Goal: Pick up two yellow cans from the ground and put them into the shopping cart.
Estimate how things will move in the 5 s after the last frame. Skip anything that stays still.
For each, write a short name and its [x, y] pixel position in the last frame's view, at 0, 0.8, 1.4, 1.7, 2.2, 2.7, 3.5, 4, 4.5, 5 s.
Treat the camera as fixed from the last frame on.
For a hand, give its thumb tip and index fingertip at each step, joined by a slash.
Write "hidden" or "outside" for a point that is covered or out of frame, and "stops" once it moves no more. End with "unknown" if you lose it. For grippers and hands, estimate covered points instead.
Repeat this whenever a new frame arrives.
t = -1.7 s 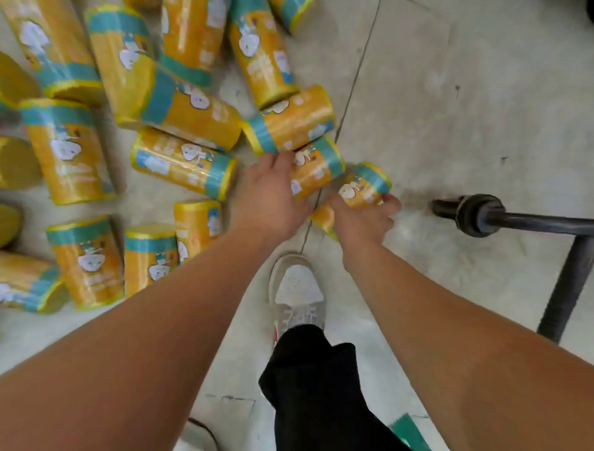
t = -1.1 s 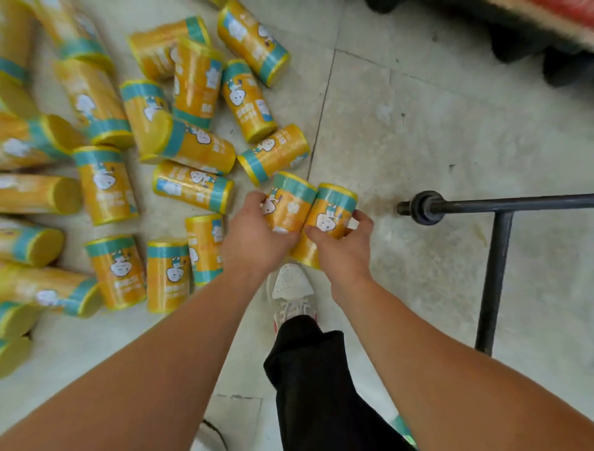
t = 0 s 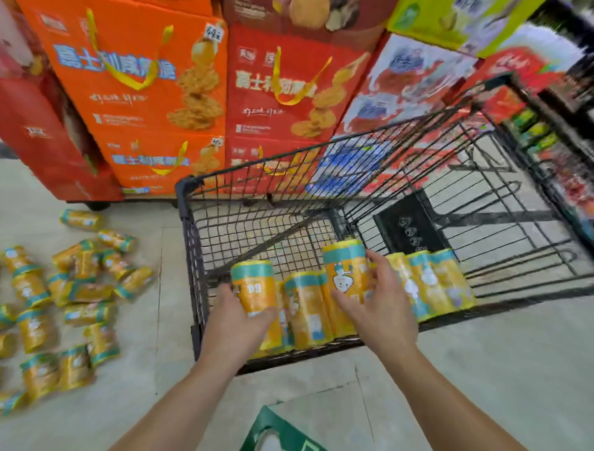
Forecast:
yellow can with teal band: [255, 290] [223, 313] [224, 321] stops
yellow can with teal band: [349, 274] [363, 277] hidden hidden hidden hidden [372, 289] stops
yellow can with teal band: [75, 367] [75, 367] [75, 367] [75, 367] [77, 358] [73, 362] outside [238, 304] [253, 309] [251, 321]
yellow can with teal band: [102, 342] [102, 342] [102, 342] [102, 342] [99, 340] [100, 342] [12, 290] [314, 287] [338, 294] [342, 302]
left hand: [274, 307]/[247, 293] [269, 319]/[252, 304] outside outside [79, 361]/[64, 356] [79, 351]/[49, 352] outside [261, 318]/[214, 275] [276, 321]/[243, 311] [170, 295]/[134, 264]
right hand: [332, 287]/[365, 250] [323, 295]/[348, 267] outside outside/[30, 323] [84, 350]/[111, 324] [81, 352]/[103, 330] outside/[29, 254] [294, 310]/[337, 267] [328, 321]/[364, 289] [201, 291]/[244, 249]

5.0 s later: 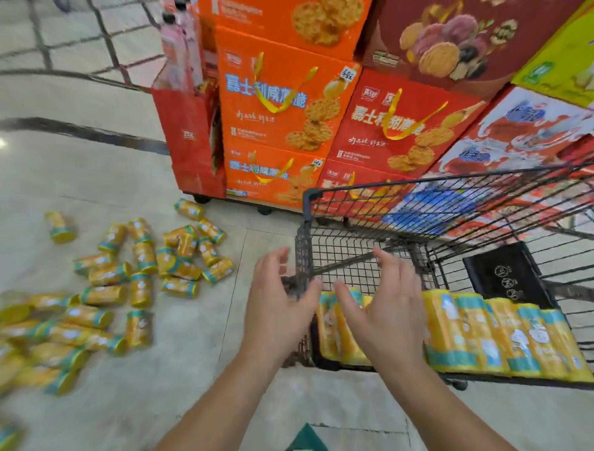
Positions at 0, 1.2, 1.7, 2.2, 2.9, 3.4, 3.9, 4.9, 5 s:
yellow can with teal band: [105, 341] [105, 341] [101, 345] [80, 307] [160, 230] [377, 278] [483, 325] [458, 342] [458, 342]
yellow can with teal band: [139, 329] [139, 329] [138, 328] [109, 289] [181, 216] [482, 274] outside hidden hidden
left hand: [318, 278]/[292, 247] [90, 334]/[66, 345] [109, 333]/[81, 346] [79, 301]/[45, 292] [137, 226]/[85, 174] [450, 288]/[404, 238] outside/[550, 294] [498, 264]/[480, 253] [416, 234]/[400, 223]
right hand: [340, 281]/[375, 255] [118, 327]/[143, 314] [122, 332]/[140, 320] [84, 294]/[116, 272] [137, 219]/[196, 179] [474, 279]/[496, 253] outside [541, 258]/[542, 242] [468, 229]/[471, 211]

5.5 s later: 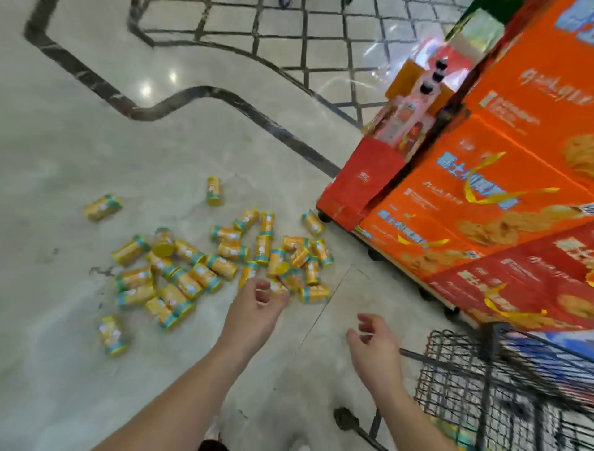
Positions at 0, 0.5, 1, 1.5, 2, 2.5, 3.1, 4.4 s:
yellow can with teal band: [278, 291] [278, 291] [278, 291] [282, 295] [334, 280] outside outside outside
yellow can with teal band: [315, 293] [315, 293] [314, 294] [316, 296] [364, 294] outside outside outside
left hand: [289, 291]/[274, 287] [271, 287]/[257, 287] [288, 290]/[273, 294] [291, 292]/[277, 293] [347, 287]/[333, 262] outside outside outside
right hand: [348, 332]/[355, 317] [299, 298]/[309, 298] [308, 286]/[318, 299] [310, 291]/[325, 297] [346, 295]/[379, 282] outside outside outside

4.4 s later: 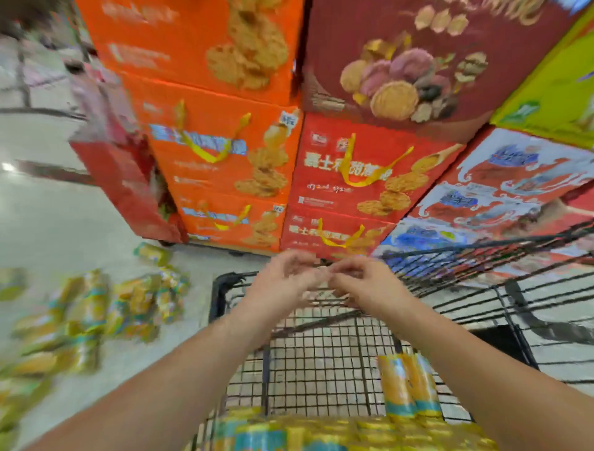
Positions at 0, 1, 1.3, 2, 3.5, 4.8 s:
yellow can with teal band: [128, 326] [128, 326] [128, 326] [106, 319] [384, 362] hidden
yellow can with teal band: [163, 302] [163, 302] [163, 302] [145, 308] [429, 363] hidden
left hand: [333, 269]/[320, 260] [69, 326]/[63, 331] [130, 321]/[117, 334] [115, 312]/[106, 313] [406, 357]/[373, 344] [108, 243]/[101, 238]
right hand: [327, 276]/[328, 277] [119, 302]/[132, 298] [151, 305]/[166, 295] [133, 311]/[155, 297] [415, 357]/[437, 348] [133, 236]/[139, 228]

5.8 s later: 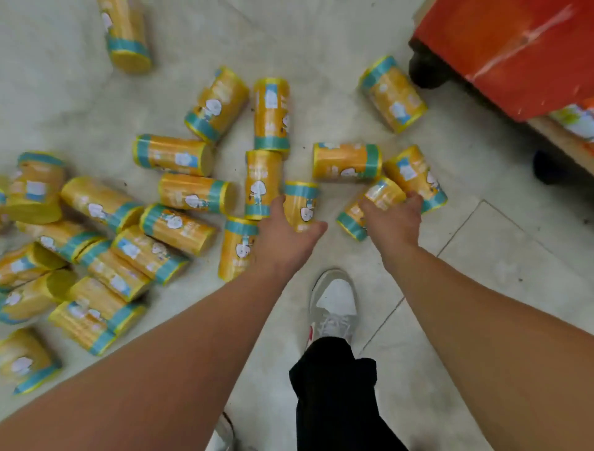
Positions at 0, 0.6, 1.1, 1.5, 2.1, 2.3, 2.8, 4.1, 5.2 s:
yellow can with teal band: [301, 205] [310, 215] hidden hidden hidden outside outside hidden hidden
yellow can with teal band: [371, 208] [377, 220] hidden hidden hidden outside outside hidden hidden
yellow can with teal band: [239, 248] [239, 248] [239, 248] [239, 248] [239, 248] [239, 248] [239, 248] [239, 248] [228, 280]
yellow can with teal band: [346, 161] [346, 161] [346, 161] [346, 161] [346, 161] [346, 161] [346, 161] [346, 161] [350, 220]
right hand: [362, 199]/[406, 191] [359, 218]/[410, 205] unknown

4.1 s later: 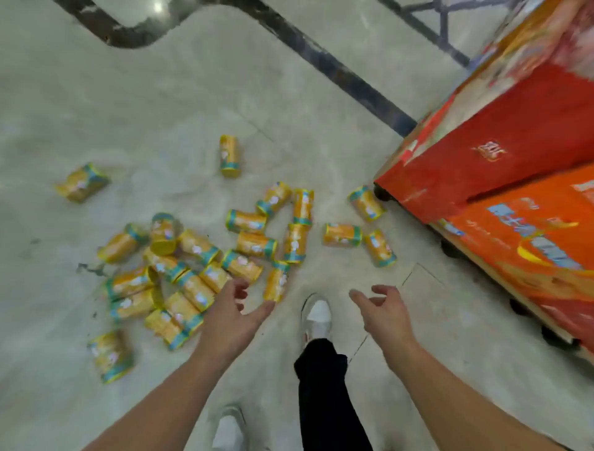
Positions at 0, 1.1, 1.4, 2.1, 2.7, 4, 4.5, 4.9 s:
yellow can with teal band: [277, 282] [291, 285] [341, 326] hidden outside hidden hidden hidden
yellow can with teal band: [343, 234] [351, 259] [431, 346] hidden outside hidden hidden hidden
left hand: [273, 301]/[250, 284] [303, 291]/[283, 271] [364, 345]/[332, 296] unknown
right hand: [350, 290]/[369, 289] [342, 254]/[369, 250] [408, 343]/[464, 323] unknown

